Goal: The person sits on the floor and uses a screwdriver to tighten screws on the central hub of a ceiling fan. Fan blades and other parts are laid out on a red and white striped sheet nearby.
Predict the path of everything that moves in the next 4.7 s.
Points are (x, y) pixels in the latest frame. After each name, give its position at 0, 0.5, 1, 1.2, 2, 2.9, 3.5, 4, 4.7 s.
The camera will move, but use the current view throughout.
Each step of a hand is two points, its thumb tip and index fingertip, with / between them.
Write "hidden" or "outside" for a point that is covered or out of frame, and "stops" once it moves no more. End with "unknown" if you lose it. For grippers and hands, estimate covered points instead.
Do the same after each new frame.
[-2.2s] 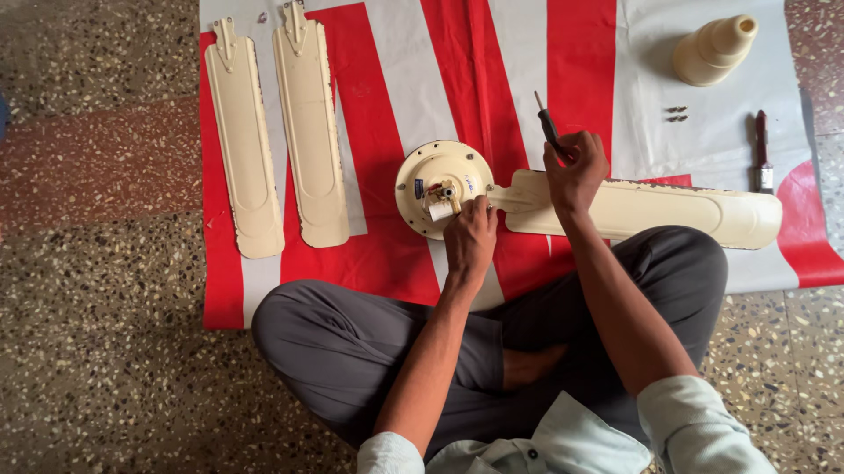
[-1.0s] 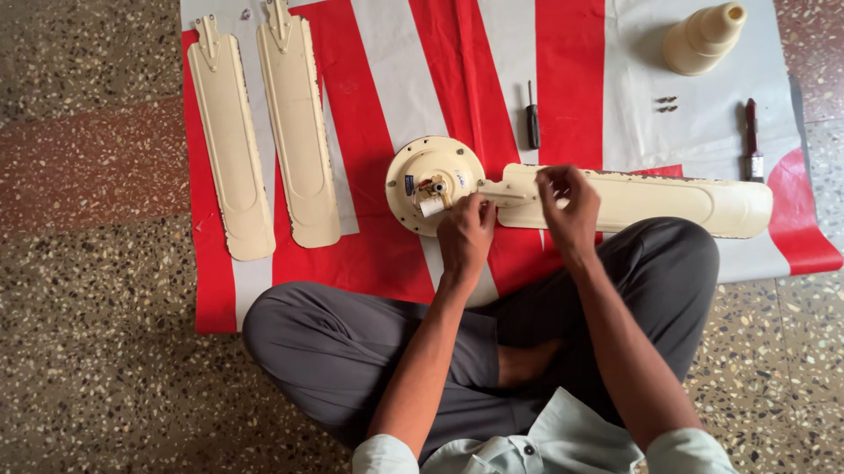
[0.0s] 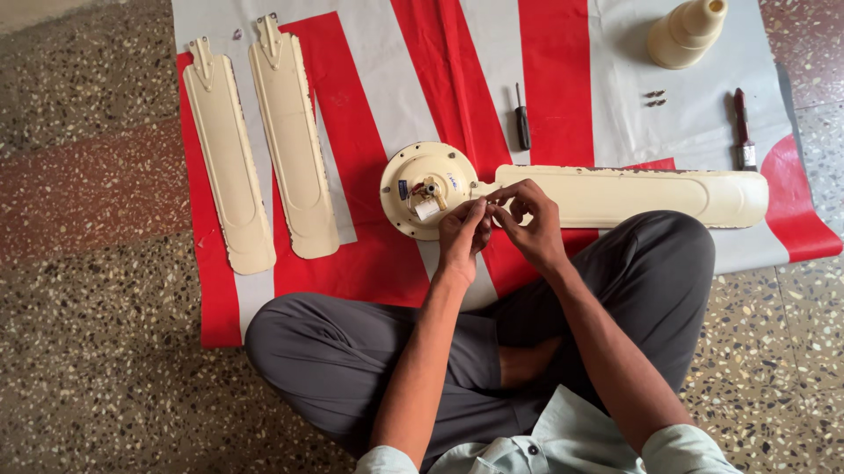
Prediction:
black-handled screwdriver: (522, 122) (522, 122) (522, 122) (522, 122) (522, 122) (522, 122) (522, 122) (539, 107) (488, 177)
small metal screw: (489, 203) (625, 140) (727, 94) (702, 104) (705, 99) (681, 105) (661, 111) stops
left hand: (481, 201)/(489, 210) (482, 216)/(493, 223) (478, 213)/(494, 220) (481, 212)/(496, 219) (479, 211)/(496, 217) (487, 208)/(485, 217) (452, 206)/(463, 208) (478, 212)/(478, 209) (477, 214)/(471, 201)
right hand: (490, 210)/(492, 197) (554, 193)/(556, 181) (648, 115)/(652, 107) (638, 122)/(641, 115) (641, 118)/(649, 111) (612, 122)/(620, 123) (549, 122)/(580, 124) (541, 122)/(555, 132) (495, 182)/(503, 162)

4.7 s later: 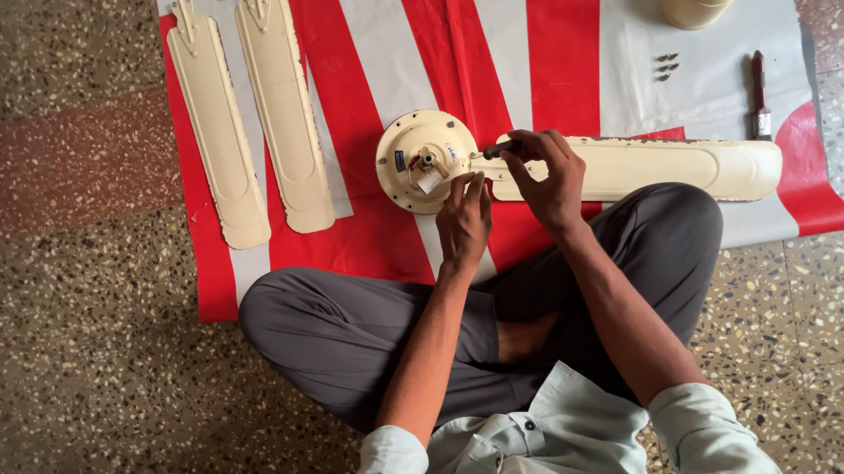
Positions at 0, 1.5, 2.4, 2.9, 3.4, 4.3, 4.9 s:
black-handled screwdriver: (497, 150) (547, 125) (563, 133) (556, 139) (558, 137) (569, 143) (596, 147)
white cylindrical fan capacitor: (430, 182) (430, 182) (430, 182) (430, 182) (424, 189) (408, 154) (413, 150)
left hand: (485, 188)/(479, 174) (473, 174)/(467, 160) (396, 189)/(394, 173) (454, 204)/(440, 166) (448, 211)/(439, 181) (429, 201)/(417, 178) (410, 176)/(416, 132)

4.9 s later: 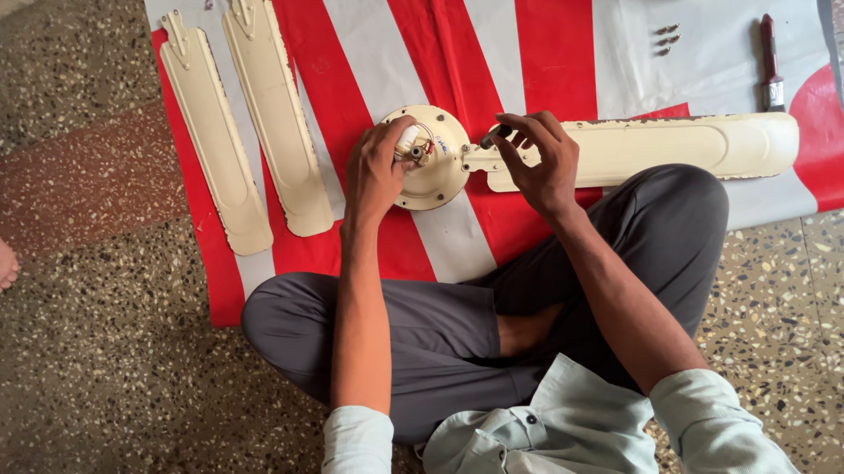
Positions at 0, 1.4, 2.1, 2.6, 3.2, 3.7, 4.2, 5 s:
black-handled screwdriver: (491, 137) (474, 166) (471, 172) (468, 168) (463, 179) stops
white cylindrical fan capacitor: (407, 137) (404, 137) (397, 156) (401, 163) stops
left hand: (409, 162)/(408, 119) (416, 161)/(405, 119) (423, 174)/(390, 146) (434, 173)/(387, 157) (432, 174)/(387, 155) stops
right hand: (495, 139)/(499, 115) (507, 160)/(503, 175) (502, 163)/(510, 185) (499, 165)/(503, 181) (467, 193)/(473, 184) (463, 179)/(459, 172) (451, 189)/(457, 176) (454, 183)/(465, 169)

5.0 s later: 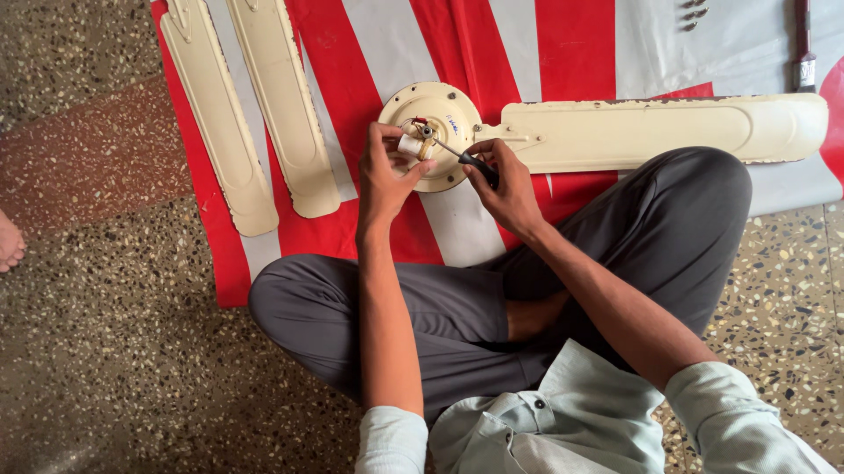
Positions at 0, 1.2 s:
left hand: (435, 160)/(399, 133) (404, 138)/(413, 147)

